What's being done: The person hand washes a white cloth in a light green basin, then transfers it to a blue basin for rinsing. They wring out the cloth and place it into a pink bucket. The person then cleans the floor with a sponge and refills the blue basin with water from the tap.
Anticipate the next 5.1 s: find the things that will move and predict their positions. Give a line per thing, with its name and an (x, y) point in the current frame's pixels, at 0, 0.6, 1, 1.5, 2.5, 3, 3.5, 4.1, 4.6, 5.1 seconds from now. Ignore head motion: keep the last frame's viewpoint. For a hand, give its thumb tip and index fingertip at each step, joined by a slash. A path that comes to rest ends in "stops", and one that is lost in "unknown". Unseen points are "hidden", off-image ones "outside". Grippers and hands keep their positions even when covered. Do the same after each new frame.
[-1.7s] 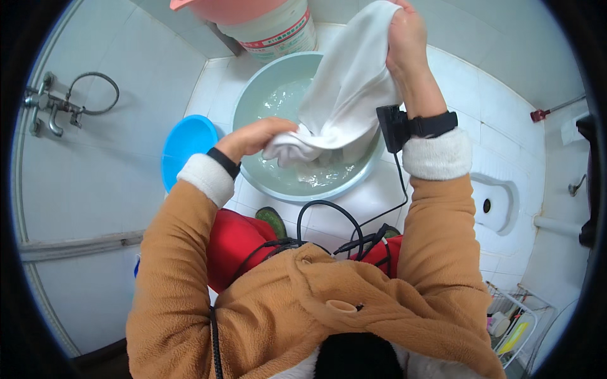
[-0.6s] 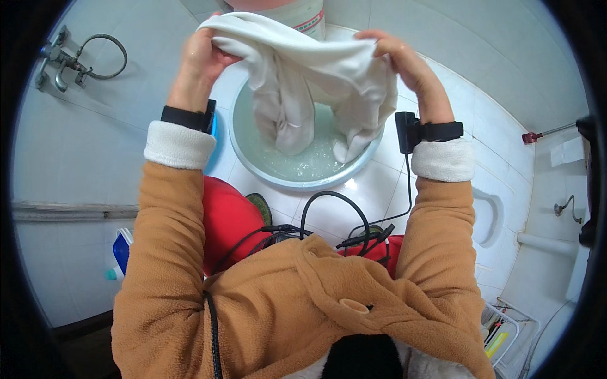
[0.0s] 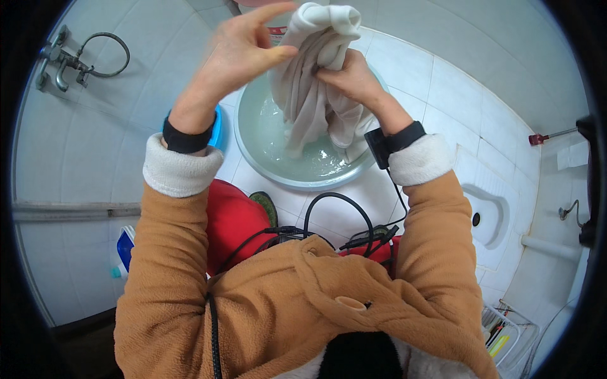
white cloth: (313, 81) (307, 107) (292, 96) (284, 99) (301, 102) (308, 71) (303, 76) (303, 95) (316, 101) (307, 83)
left hand: (289, 58)/(280, 5) (290, 70)/(288, 40) (279, 56)/(272, 28) (254, 60)/(248, 36) (279, 36)/(293, 55) (277, 51)/(311, 92) (284, 64)/(296, 62) (283, 98)/(293, 90) (312, 143)/(307, 131) (278, 81)/(293, 86)
right hand: (316, 71)/(313, 62) (363, 38)/(364, 34) (330, 111)/(327, 88) (324, 108)/(324, 103) (285, 76)/(296, 49) (302, 35)/(301, 19) (297, 108)/(296, 84) (355, 74)/(328, 65) (306, 98)/(320, 89) (347, 56)/(332, 50)

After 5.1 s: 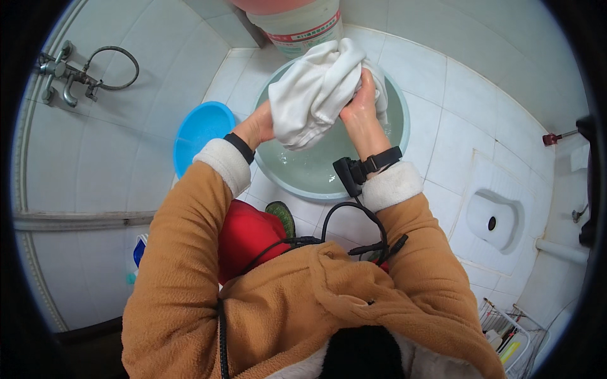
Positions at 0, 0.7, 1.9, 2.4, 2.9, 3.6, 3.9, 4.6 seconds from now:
white cloth: (321, 93) (304, 74) (286, 114) (286, 111) (291, 82) (290, 91) (317, 115) (307, 110)
left hand: (292, 92)/(307, 96) (247, 50)/(269, 46) (259, 72)/(282, 71) (279, 89)/(309, 94) (285, 71)/(321, 72) (260, 87)/(285, 78) (290, 94)/(320, 97) (275, 90)/(296, 93)
right hand: (360, 65)/(345, 59) (347, 55)/(331, 50) (291, 108)/(290, 113) (330, 58)/(315, 93) (365, 112)/(330, 92) (398, 104)/(367, 83) (355, 73)/(370, 74) (323, 70)/(344, 70)

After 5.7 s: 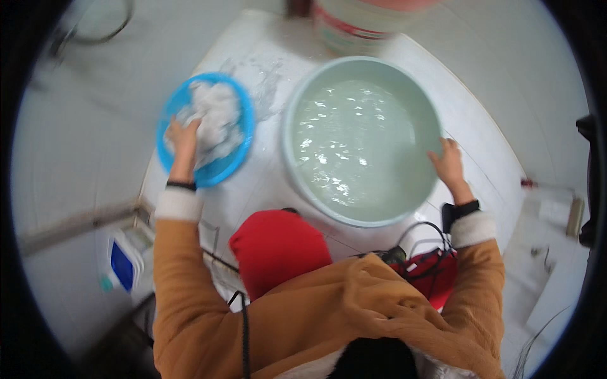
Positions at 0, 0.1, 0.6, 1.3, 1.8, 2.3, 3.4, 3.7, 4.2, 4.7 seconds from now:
white cloth: (211, 121) (209, 115) (218, 109) stops
light green basin: (363, 140) (360, 141) (377, 152) (422, 104) (428, 90) (445, 100) (446, 101) (442, 99) (445, 111) (445, 111)
left hand: (196, 121)/(169, 115) (230, 123)/(214, 114) (300, 143)/(294, 137) (359, 76)/(353, 74) (367, 59)/(351, 55) (434, 156)/(429, 140) (428, 146)/(423, 136) (427, 142)/(423, 129) (412, 135)/(433, 116) (183, 133)/(176, 117)
right hand: (431, 151)/(443, 137) (420, 171)/(445, 155) (427, 198)/(447, 183) (470, 135)/(478, 126) (473, 126)/(479, 125) (425, 163)/(439, 151) (448, 182)/(464, 186) (442, 269)/(452, 279) (443, 258)/(439, 279) (397, 242)/(412, 225)

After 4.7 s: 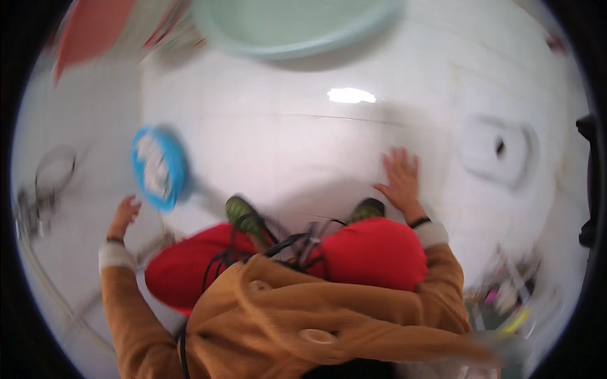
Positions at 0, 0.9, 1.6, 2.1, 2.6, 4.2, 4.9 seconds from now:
white cloth: (154, 167) (150, 147) (177, 156) (166, 147) (163, 143) (183, 133) (154, 154)
left hand: (139, 204)/(135, 196) (159, 149)/(154, 161) (191, 160)/(190, 159) (182, 153)/(174, 146) (177, 151)/(157, 137) (175, 156)/(167, 139) (125, 163)/(123, 158)
right hand: (378, 184)/(388, 156) (277, 137)/(292, 80) (294, 138)/(307, 82) (293, 137)/(307, 83) (299, 136)/(309, 78) (187, 143)/(181, 129) (136, 160)/(137, 155)

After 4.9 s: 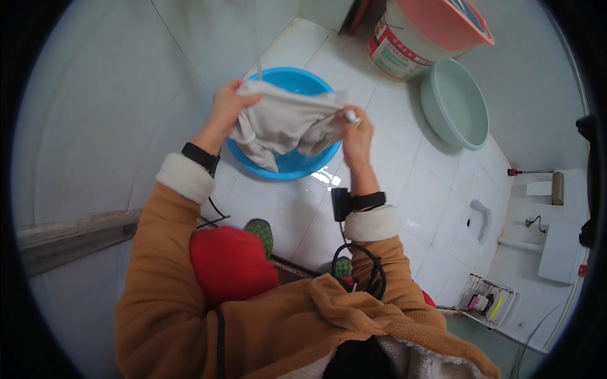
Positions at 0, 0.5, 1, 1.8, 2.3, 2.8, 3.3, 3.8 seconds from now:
white cloth: (287, 121) (290, 113) (283, 121) (283, 122) (301, 114) (345, 108) (373, 95) (290, 120)
left hand: (257, 96)/(253, 89) (239, 98)/(237, 96) (280, 156)/(278, 114) (263, 101)/(264, 102) (239, 60)/(244, 70) (299, 142)/(279, 118) (298, 86)/(305, 92) (255, 102)/(237, 82)
right hand: (341, 113)/(342, 109) (338, 67)/(335, 57) (287, 159)/(291, 117) (315, 141)/(310, 125) (362, 96)/(372, 78) (380, 83)/(403, 57) (458, 50)/(480, 39) (345, 100)/(356, 94)

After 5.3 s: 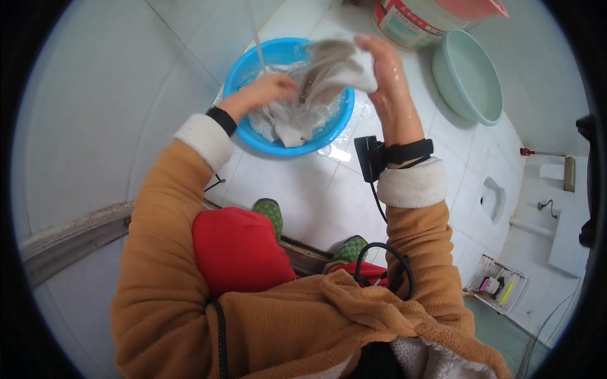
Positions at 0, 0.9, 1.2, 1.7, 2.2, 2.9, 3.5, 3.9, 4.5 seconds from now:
white cloth: (308, 95) (293, 94) (293, 65) (301, 84) (297, 87) (298, 64) (289, 93) (290, 95) (304, 112)
left hand: (292, 95)/(292, 90) (286, 88)/(290, 83) (256, 28)/(275, 23) (255, 67)/(254, 76) (290, 112)/(290, 104) (211, 17)/(224, 17) (242, 68)/(238, 64) (252, 99)/(245, 86) (294, 117)/(293, 112)
right hand: (361, 41)/(360, 35) (322, 109)/(330, 96) (309, 111)/(325, 96) (371, 35)/(364, 36) (325, 115)/(352, 100) (409, 70)/(405, 69) (318, 112)/(329, 96) (325, 118)/(326, 116) (328, 125)/(324, 127)

